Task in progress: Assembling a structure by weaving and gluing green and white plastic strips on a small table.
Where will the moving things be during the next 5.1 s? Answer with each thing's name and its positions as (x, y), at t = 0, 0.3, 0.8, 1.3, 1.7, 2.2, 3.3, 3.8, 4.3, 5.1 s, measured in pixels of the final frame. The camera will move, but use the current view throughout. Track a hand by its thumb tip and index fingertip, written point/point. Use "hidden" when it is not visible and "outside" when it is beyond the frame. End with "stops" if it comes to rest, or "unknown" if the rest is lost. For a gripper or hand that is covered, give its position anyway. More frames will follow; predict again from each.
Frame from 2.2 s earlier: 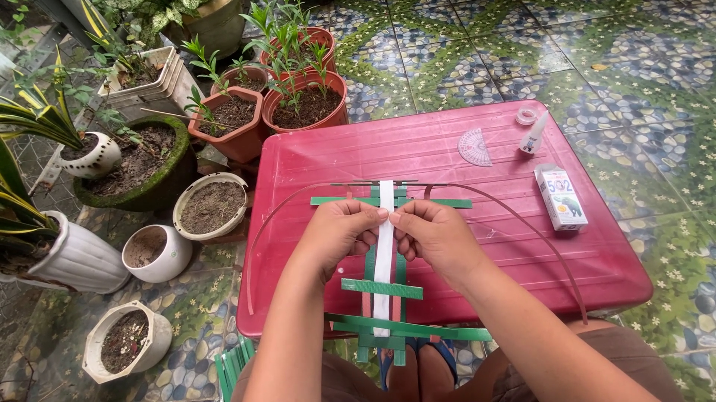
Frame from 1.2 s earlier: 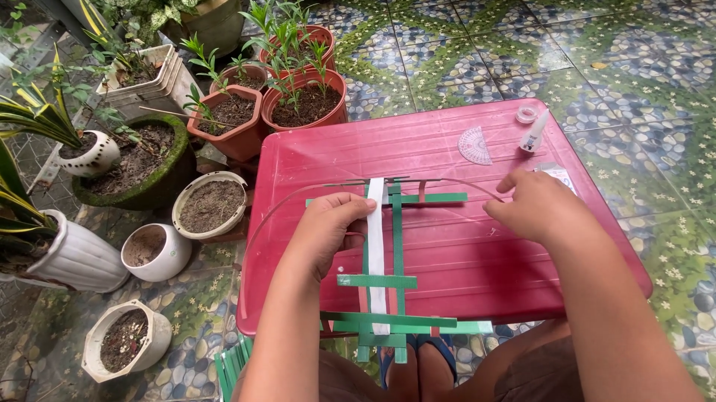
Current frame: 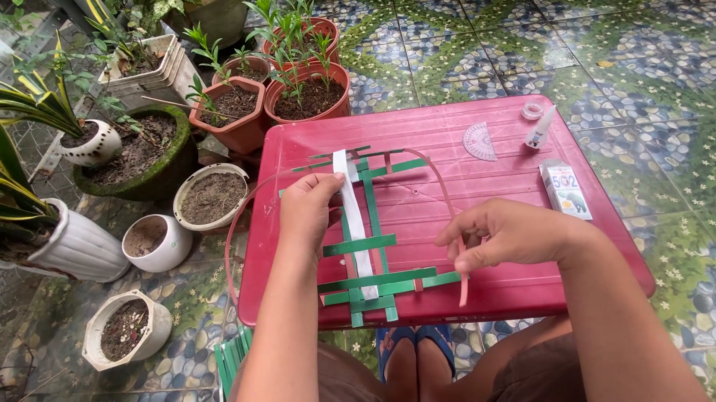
left hand: (344, 179)/(344, 183) (341, 179)/(343, 183) (337, 178)/(339, 183) (345, 181)/(342, 190) (342, 178)/(342, 187) (338, 177)/(339, 186) (343, 177)/(343, 181) (331, 174)/(333, 178) (328, 171)/(328, 176) (335, 175)/(337, 181)
right hand: (456, 270)/(438, 250) (447, 271)/(442, 259) (469, 204)/(455, 197) (521, 206)/(500, 215) (489, 247)/(461, 243) (487, 248)/(478, 253) (431, 275)/(425, 272) (418, 259)/(412, 256) stops

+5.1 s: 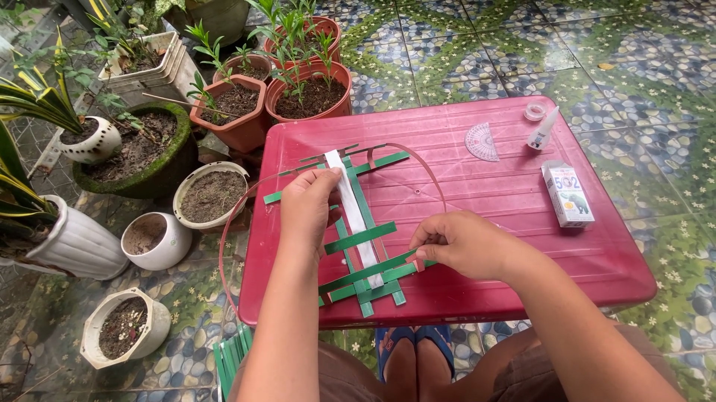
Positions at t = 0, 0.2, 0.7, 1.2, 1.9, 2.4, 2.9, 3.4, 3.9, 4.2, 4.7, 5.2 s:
green, white and pink plastic strip structure: (355, 219) (359, 223) (352, 194) (361, 204) (368, 198) (368, 208) (373, 197) (370, 201) (384, 191) (384, 168) (378, 178) (388, 167)
left hand: (338, 173)/(340, 179) (349, 177)/(351, 185) (436, 234)/(434, 211) (430, 264)/(406, 250) (348, 184)/(341, 175) (366, 237)/(375, 240) (344, 225)/(376, 232) (384, 225)/(384, 214) (408, 193)/(380, 156) (435, 222)/(420, 208) (427, 236)/(421, 217) (435, 212)/(412, 226)
right hand: (418, 255)/(413, 253) (419, 258)/(416, 256) (448, 243)/(417, 249) (431, 241)/(416, 232) (433, 228)/(427, 221) (436, 235)/(432, 230) (441, 219)/(437, 209) (436, 225)/(431, 210) (436, 223)/(431, 207) (434, 222)/(427, 205) (435, 225)/(435, 210) (446, 197)/(456, 169)

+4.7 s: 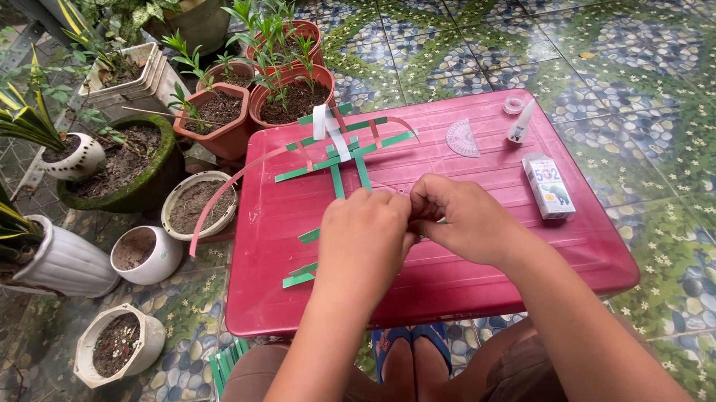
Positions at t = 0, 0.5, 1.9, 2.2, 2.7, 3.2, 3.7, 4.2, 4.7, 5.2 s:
green, white and pink plastic strip structure: (352, 182) (358, 172) (372, 162) (395, 175) (419, 174) (409, 170) (361, 162) (394, 239) (407, 233) (389, 230)
left hand: (405, 237)/(397, 219) (407, 214)/(385, 230) (291, 150)/(306, 147) (325, 156)/(335, 157) (335, 160)/(338, 170) (314, 153)/(318, 153) (342, 163)/(330, 172) (361, 188)/(326, 228) (357, 172)/(345, 164) (345, 169)/(343, 170)
right hand: (412, 226)/(411, 212) (413, 199)/(418, 172) (400, 221)/(422, 213) (427, 197)/(384, 191) (436, 171)/(415, 171) (426, 181)/(378, 210) (344, 192)/(334, 188) (332, 184)/(328, 193) (330, 153)/(340, 168) (355, 156)/(371, 169)

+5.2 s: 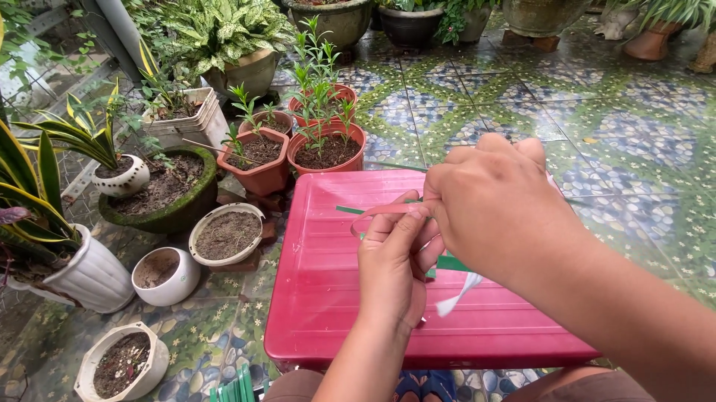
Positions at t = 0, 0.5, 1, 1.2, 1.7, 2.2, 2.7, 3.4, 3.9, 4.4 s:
green, white and pink plastic strip structure: (451, 262) (454, 255) (451, 255) (450, 255) (475, 228) (439, 177) (425, 253) (416, 251) stops
left hand: (418, 210)/(415, 211) (407, 211)/(408, 204) (407, 210)/(405, 211) (406, 211)/(402, 213) (411, 209)/(406, 213) (512, 244)/(517, 246) (462, 309)/(469, 311) (470, 311)/(476, 319) (470, 308)/(475, 315) (473, 303)/(475, 310)
right hand: (432, 201)/(439, 213) (435, 199)/(439, 221) (445, 199)/(434, 211) (438, 201)/(430, 209) (594, 138)/(591, 129) (676, 214)/(662, 210) (549, 231)/(540, 232) (511, 238)/(503, 238) stops

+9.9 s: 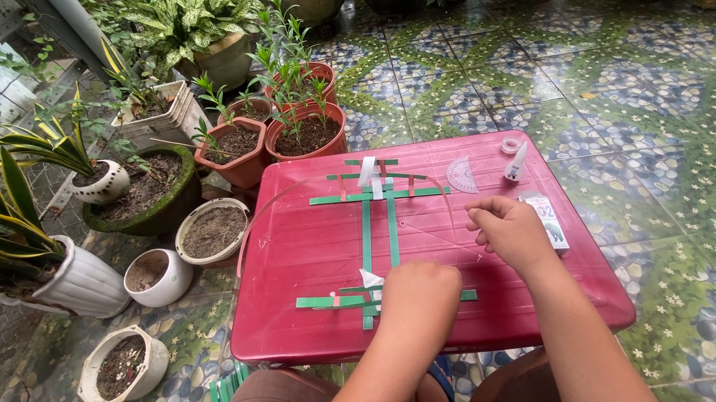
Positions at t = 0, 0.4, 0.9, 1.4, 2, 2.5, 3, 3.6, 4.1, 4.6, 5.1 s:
left hand: (434, 291)/(441, 298) (434, 290)/(441, 298) (433, 290)/(441, 298) (432, 290)/(439, 297) (434, 291)/(440, 299) (437, 288)/(441, 296) (437, 290)/(441, 298) (434, 287)/(439, 297) (455, 289)/(448, 299) (466, 292)/(470, 266) (389, 326)/(390, 306)
right hand: (474, 213)/(468, 215) (475, 214)/(468, 215) (476, 215)/(469, 216) (477, 214)/(469, 214) (475, 215)/(468, 215) (472, 218)/(464, 216) (473, 218)/(463, 215) (456, 216)/(459, 213) (471, 234)/(461, 229) (489, 220)/(492, 203) (500, 216)/(508, 195)

